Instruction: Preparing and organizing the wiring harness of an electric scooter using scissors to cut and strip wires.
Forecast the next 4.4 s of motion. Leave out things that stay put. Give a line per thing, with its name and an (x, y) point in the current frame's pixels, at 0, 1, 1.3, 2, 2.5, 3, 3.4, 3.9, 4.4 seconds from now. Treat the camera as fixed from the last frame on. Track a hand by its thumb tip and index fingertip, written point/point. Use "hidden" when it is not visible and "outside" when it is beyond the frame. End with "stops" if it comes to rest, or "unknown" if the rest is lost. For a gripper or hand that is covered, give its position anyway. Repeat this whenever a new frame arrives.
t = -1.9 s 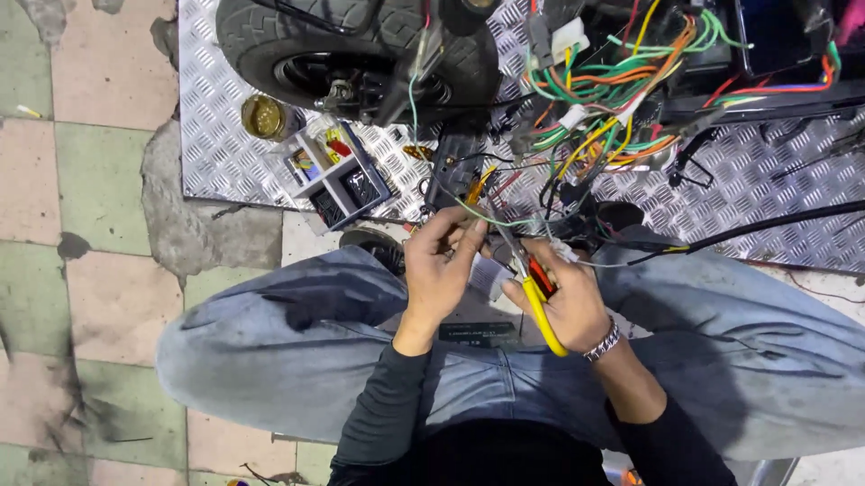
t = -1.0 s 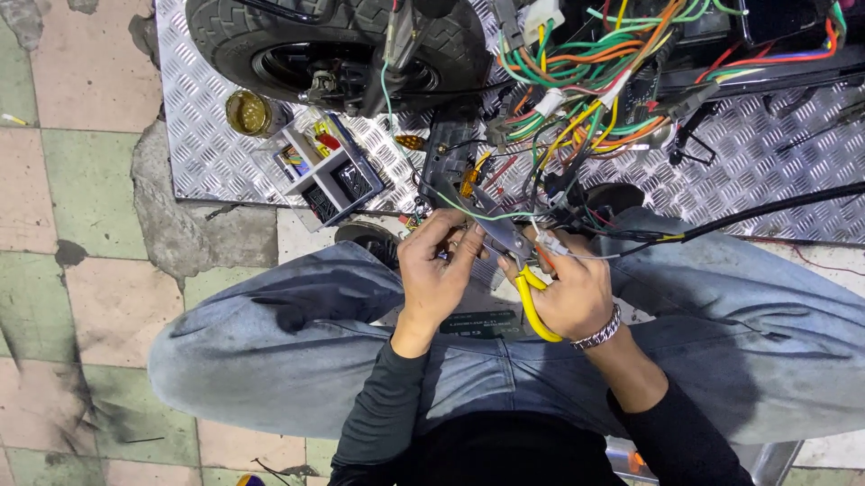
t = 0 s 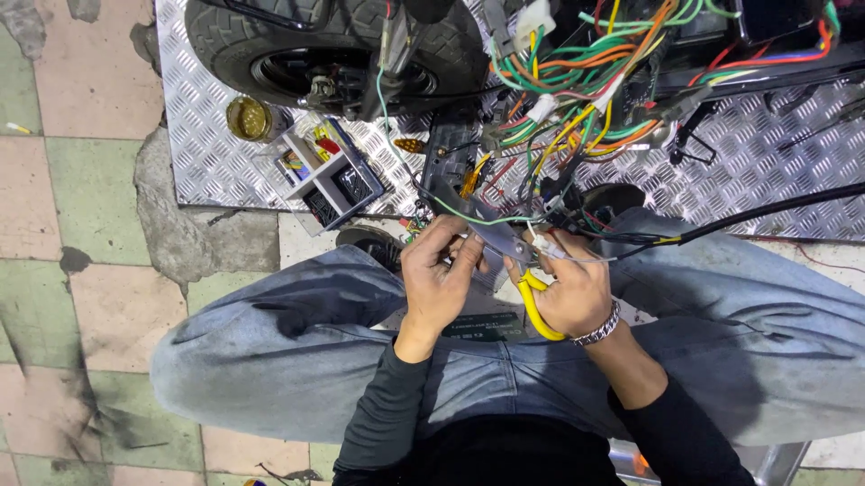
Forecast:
scissors with yellow and red handles: (522, 259) (532, 276) (524, 280) (526, 260) (519, 277) (523, 279) (523, 281) (538, 267) (680, 248)
left hand: (480, 231)/(483, 224) (474, 257)/(478, 259) (481, 253)/(485, 256) (486, 251)/(495, 252) (474, 235)/(487, 253) (512, 260)/(480, 269) (509, 256)/(467, 288) (463, 209)/(467, 239) (527, 141)/(544, 108)
right hand: (504, 265)/(527, 254) (522, 276)/(525, 248) (511, 286)/(515, 256) (512, 288)/(506, 284) (502, 293)/(512, 254) (512, 282)/(512, 260) (506, 285)/(508, 269) (536, 275)/(514, 289) (647, 262)/(653, 237)

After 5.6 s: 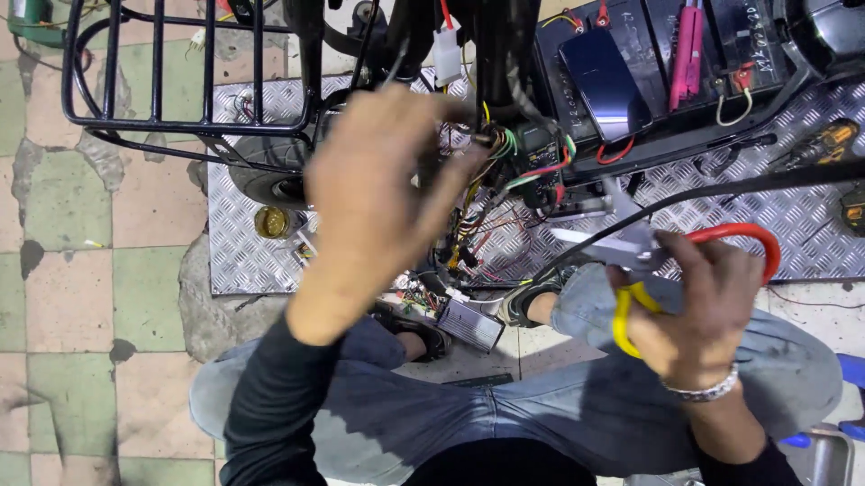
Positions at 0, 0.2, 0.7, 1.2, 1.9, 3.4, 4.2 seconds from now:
scissors with yellow and red handles: (654, 257) (684, 254) (596, 219) (597, 224) (632, 228) (511, 128) (531, 109)
multicolored wiring harness: (489, 169) (489, 169) (469, 169) (472, 168) (460, 175) (448, 179) (434, 164)
left hand: (464, 153)/(461, 117) (407, 122)/(403, 112) (444, 165)/(433, 160) (453, 164)/(440, 142) (432, 174)/(415, 168) (448, 188)/(439, 186) (407, 221)/(399, 212)
right hand: (612, 270)/(666, 231) (636, 270)/(695, 227) (571, 251)/(602, 198) (576, 254)/(601, 199) (593, 258)/(631, 203) (462, 133)/(473, 132) (495, 121)/(497, 98)

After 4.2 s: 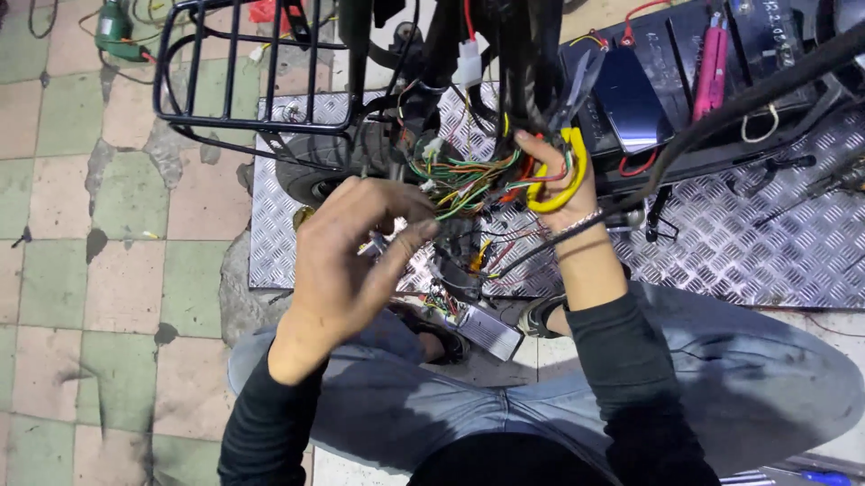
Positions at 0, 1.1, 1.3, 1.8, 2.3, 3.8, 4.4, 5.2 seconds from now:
left hand: (433, 230)/(426, 221) (490, 149)/(492, 151) (482, 149)/(483, 137) (496, 152)/(476, 133) (488, 163)/(474, 150) (456, 205)/(457, 200) (451, 195)/(448, 191) (443, 161)/(434, 154)
right hand: (523, 143)/(525, 122) (515, 159)/(536, 141) (510, 159)/(537, 141) (509, 154)/(533, 128) (505, 150)/(525, 125) (496, 142)/(525, 123) (528, 147)/(530, 126) (500, 178)/(525, 125)

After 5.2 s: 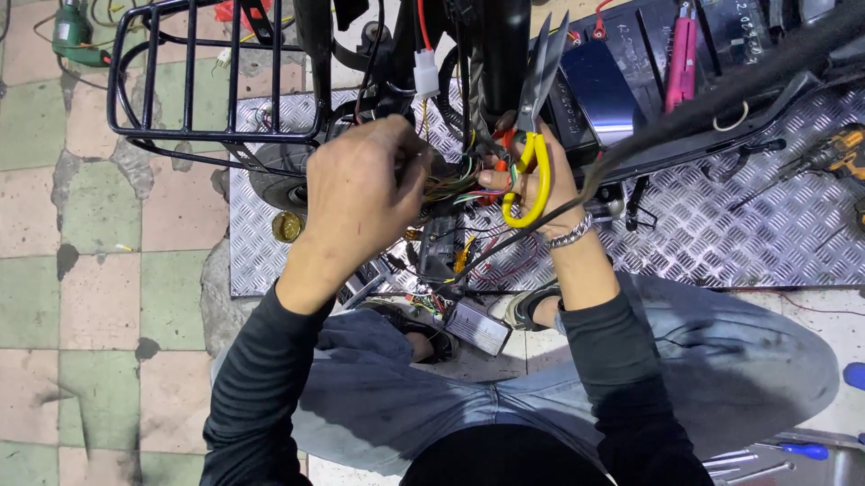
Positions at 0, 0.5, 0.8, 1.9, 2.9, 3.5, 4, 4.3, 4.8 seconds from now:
scissors with yellow and red handles: (527, 132) (528, 135) (555, 152) hidden (506, 243) stops
multicolored wiring harness: (446, 186) (440, 187) (450, 184) (454, 190) (365, 143) (360, 139) (351, 141) (352, 159) (345, 181)
black-sleeved cable bundle: hidden hidden hidden hidden (460, 155) (435, 136) (431, 135) (435, 142) (435, 152)
left hand: (423, 163)/(414, 157) (417, 154)/(404, 154) (331, 222)/(333, 227) (488, 233)/(475, 217) (410, 132)/(393, 132) (443, 157)/(448, 133) (423, 150)/(432, 129) (438, 166)/(426, 137) (439, 177)/(433, 160)
right hand: (483, 178)/(506, 124) (486, 170)/(514, 117) (516, 179)/(534, 153) (488, 294)/(502, 297) (465, 179)/(466, 147) (428, 165)/(438, 137) (430, 176)/(437, 138) (439, 176)/(434, 147) (443, 178)/(453, 154)

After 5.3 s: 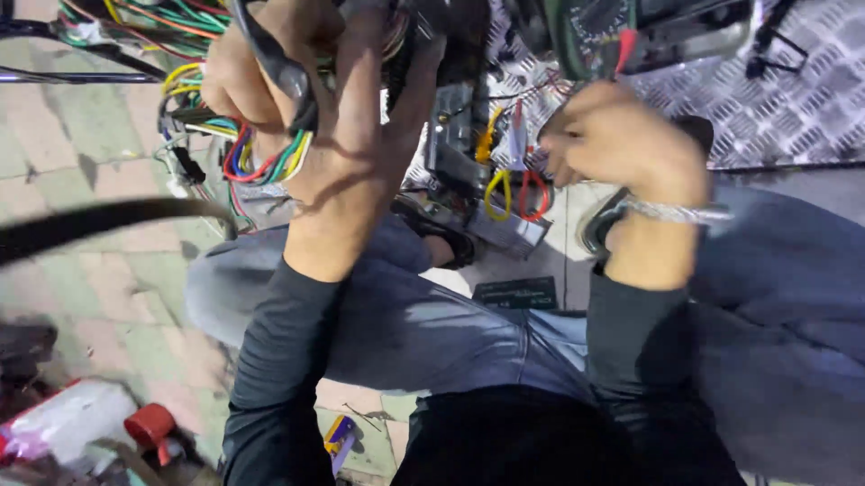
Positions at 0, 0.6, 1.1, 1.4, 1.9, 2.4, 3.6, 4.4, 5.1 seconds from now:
scissors with yellow and red handles: (516, 173) (508, 176) (510, 167) (468, 148) (446, 130) (458, 121) outside outside outside
multicolored wiring harness: (236, 121) (236, 94) (232, 98) (232, 109) (237, 109) (245, 95) (193, 59) (252, 78) (215, 39)
black-sleeved cable bundle: (412, 27) (383, 1) (406, 12) (403, 29) (404, 28) (403, 27) outside outside outside
left hand: (414, 38)/outside (394, 60)/(373, 6) (404, 67)/(387, 26) (402, 85)/(392, 39) (404, 87)/(401, 45) (406, 82)/(403, 54) outside/(383, 44) (479, 53)/(409, 4) (421, 14)/outside
right hand: (552, 150)/(554, 164) (504, 198)/(519, 175) (533, 223)/(462, 227) (506, 209)/(442, 222) (497, 194)/(427, 206) (470, 176)/(442, 217) (410, 44)/outside (445, 41)/outside (424, 54)/outside

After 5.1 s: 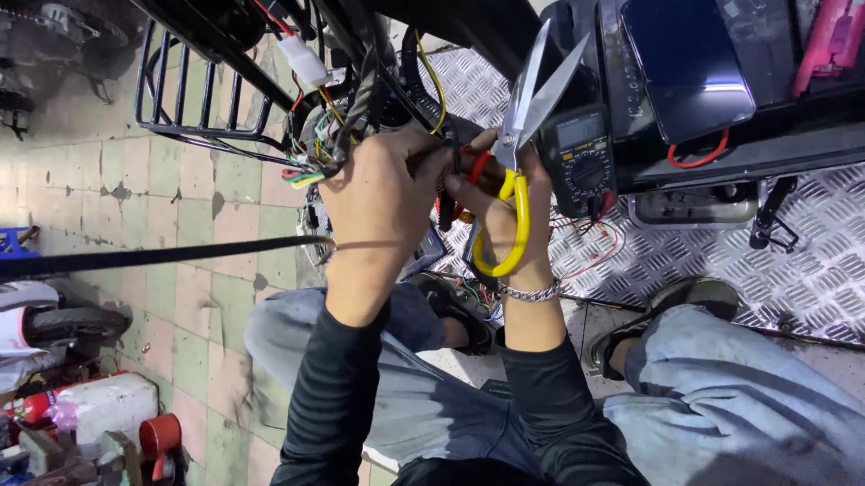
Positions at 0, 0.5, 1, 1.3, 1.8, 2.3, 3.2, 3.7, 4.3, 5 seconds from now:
scissors with yellow and red handles: (508, 154) (505, 160) (512, 154) (499, 150) (457, 128) (475, 113) (616, 216) (508, 142) (473, 178) (535, 174)
multicolored wiring harness: (316, 159) (303, 154) (319, 186) (286, 148) (262, 146) (251, 141) (319, 187) (331, 188) stops
black-sleeved cable bundle: (447, 149) (440, 159) (436, 161) (417, 120) (404, 112) (399, 111) (424, 159) (432, 160) (440, 162) (439, 168)
left hand: (444, 161)/(441, 148) (412, 154)/(422, 166) (447, 215)/(416, 154) (401, 142)/(397, 126) (383, 122)/(383, 132) (370, 119)/(368, 142) (420, 199)/(409, 164) (431, 198)/(423, 180) (444, 198)/(430, 172) (432, 191)/(424, 187)
right hand: (442, 184)/(481, 136) (443, 182)/(482, 141) (456, 185)/(473, 146) (425, 180)/(464, 132) (393, 157)/(435, 114) (411, 134)/(434, 106) (550, 240)/(566, 202) (452, 163)/(476, 134) (436, 205)/(461, 158) (491, 195)/(511, 156)

